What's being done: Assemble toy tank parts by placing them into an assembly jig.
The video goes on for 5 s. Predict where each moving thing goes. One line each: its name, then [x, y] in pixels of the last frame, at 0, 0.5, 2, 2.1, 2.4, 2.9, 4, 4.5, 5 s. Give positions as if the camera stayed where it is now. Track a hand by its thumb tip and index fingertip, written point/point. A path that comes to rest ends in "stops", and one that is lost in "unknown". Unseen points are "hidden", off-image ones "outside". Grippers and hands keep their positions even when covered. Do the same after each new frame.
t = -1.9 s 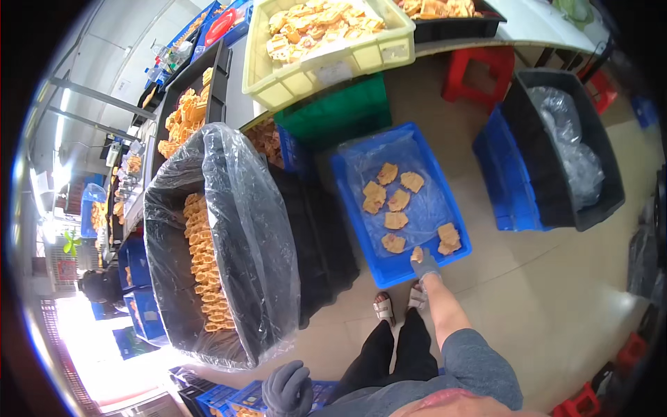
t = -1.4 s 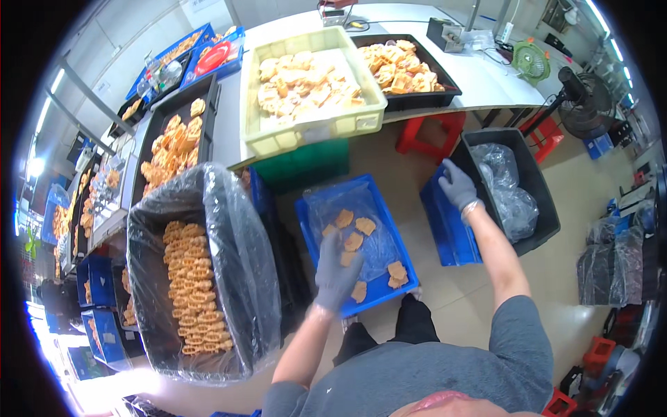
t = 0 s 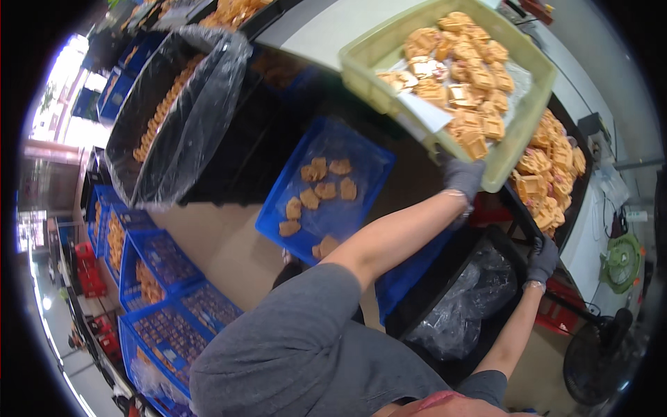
blue plastic tray with clear liner: [325, 193] [325, 193] [274, 238] [272, 240] [284, 231] [274, 48] [337, 4] [356, 10] [357, 17]
pale yellow-green tray of parts: [453, 89] [450, 96] [450, 96] [450, 96] [450, 96] [450, 96] [450, 96] [487, 64] [485, 82]
black tray of parts: [547, 172] [571, 186] stops
left hand: [477, 161]/[464, 156] [362, 214]/[350, 199] [213, 272]/[214, 258] [210, 272]/[212, 258] [190, 248]/[194, 241] [150, 106]/[153, 107] [239, 20]/[235, 24] [286, 20]/[279, 26] [276, 49]/[278, 51]
right hand: [538, 239]/[545, 235] [446, 234]/[454, 231] [343, 292]/[364, 281] [347, 294]/[369, 283] [399, 301]/[429, 283] [409, 31]/[423, 29] [405, 25]/[420, 26] [435, 117]/[422, 101] [449, 117]/[448, 88]

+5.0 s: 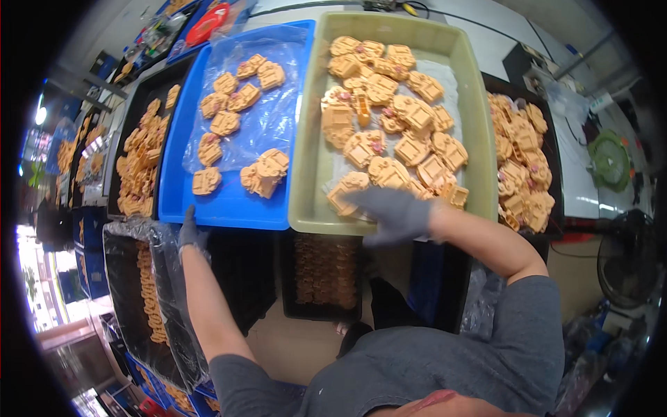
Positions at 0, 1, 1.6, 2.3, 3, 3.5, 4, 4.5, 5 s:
left hand: [199, 208]/[201, 205] [298, 329]/[289, 323] [306, 413]/[303, 411] outside [212, 384]/[212, 383] [168, 355]/[165, 352] [117, 262]/[119, 260] [114, 263]/[115, 261] [95, 210]/[93, 206]
right hand: [381, 218]/[366, 187] [466, 192]/[465, 174] [405, 271]/[408, 249] [333, 316]/[335, 306] [145, 321]/[148, 311] [143, 332]/[145, 324] [160, 347]/[165, 346] [172, 353]/[180, 353] [110, 346]/[115, 353]

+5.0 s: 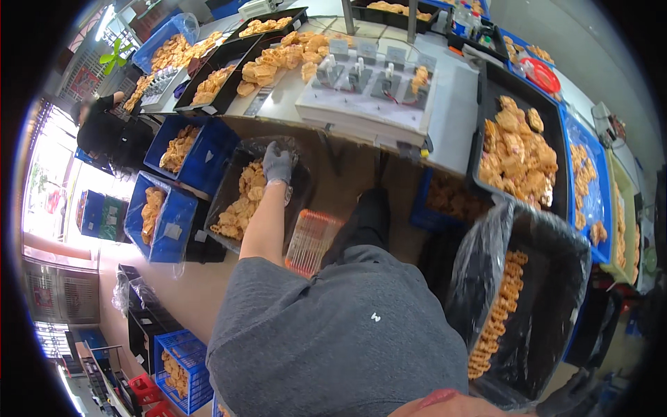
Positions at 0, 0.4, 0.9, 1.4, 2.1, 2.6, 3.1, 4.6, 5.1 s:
orange toy tank gearbox: [310, 72] [310, 72] [310, 72] [310, 72] [310, 72] [310, 72] [285, 93] [358, 51] [351, 67]
left hand: [284, 152]/[275, 144] [300, 78]/[300, 68] [289, 101]/[288, 90] [291, 106]/[290, 90] [294, 95]/[296, 82] [292, 103]/[289, 87] [293, 106]/[289, 96] [361, 58]/[361, 50] [341, 82]/[338, 72]
right hand: [586, 369]/[595, 366] [476, 163]/[476, 157] [438, 150]/[446, 145] [442, 152]/[449, 145] [455, 143]/[461, 139] [443, 137]/[449, 138] [452, 144]/[457, 140] [348, 101]/[352, 89] [351, 104]/[360, 97]

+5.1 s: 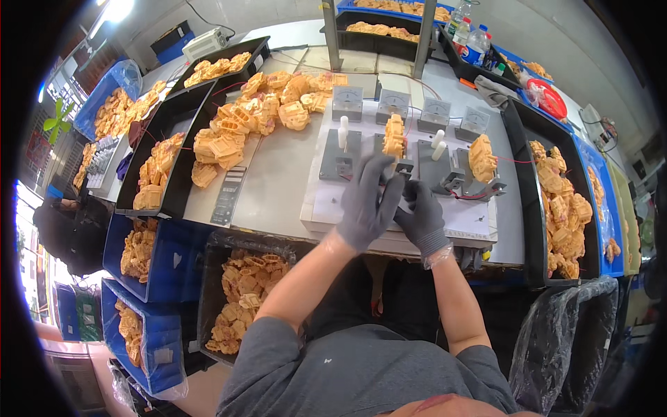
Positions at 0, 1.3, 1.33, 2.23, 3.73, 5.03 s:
left hand: [397, 179]/[388, 158] [366, 179]/[365, 173] [366, 179]/[365, 173] [467, 214]/[465, 207] [476, 225]/[489, 196] [247, 172]/[242, 163]
right hand: [395, 200]/[407, 186] [479, 220]/[483, 217] [480, 220]/[483, 217] [476, 215]/[480, 214] [489, 160]/[495, 138] [523, 204]/[532, 183]

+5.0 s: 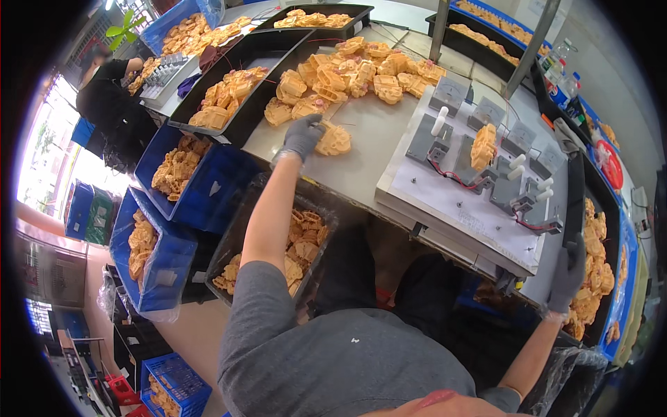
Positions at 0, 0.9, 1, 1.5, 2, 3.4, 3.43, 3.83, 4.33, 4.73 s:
orange toy tank gearbox: [332, 140] [437, 102] [509, 138] [550, 176] [557, 186] [549, 197] stops
left hand: [327, 126]/[323, 117] [426, 85]/[445, 90] [510, 118]/[515, 117] [557, 200]/[554, 183] [566, 218]/[565, 187] [345, 175]/[350, 160] [345, 176]/[349, 161] [341, 172]/[347, 159] [344, 157]/[346, 150] [353, 151]/[352, 146]
right hand: [566, 253]/[579, 236] [535, 240]/[546, 229] [533, 242]/[543, 231] [532, 241]/[542, 230] [532, 239]/[544, 230] [455, 235]/[459, 218] [455, 235]/[458, 219] [452, 235]/[455, 220] [449, 217]/[458, 202] [450, 210]/[459, 194]

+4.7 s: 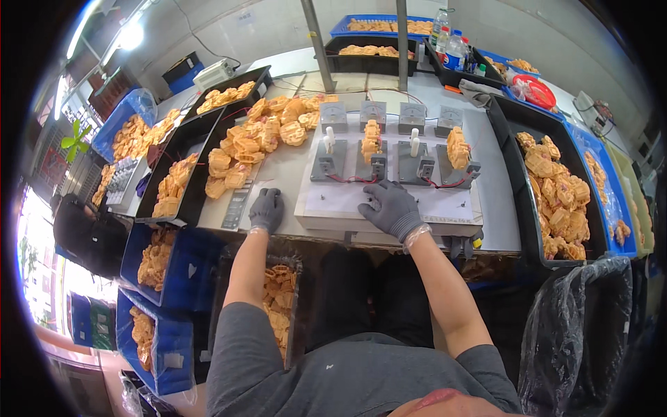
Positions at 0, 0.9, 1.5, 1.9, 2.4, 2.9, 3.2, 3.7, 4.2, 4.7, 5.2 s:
left hand: [278, 198]/[277, 194] [287, 201]/[281, 198] [373, 183]/[370, 175] [367, 180]/[364, 171] [364, 180]/[359, 164] [366, 181]/[362, 166] [369, 184]/[364, 168] [367, 184]/[363, 168] [366, 186]/[362, 170] [363, 184]/[357, 168] [352, 182]/[347, 163]
right hand: [363, 208]/[368, 192] [370, 212]/[376, 191] [379, 210]/[377, 192] [370, 212]/[373, 190] [365, 211]/[372, 188] stops

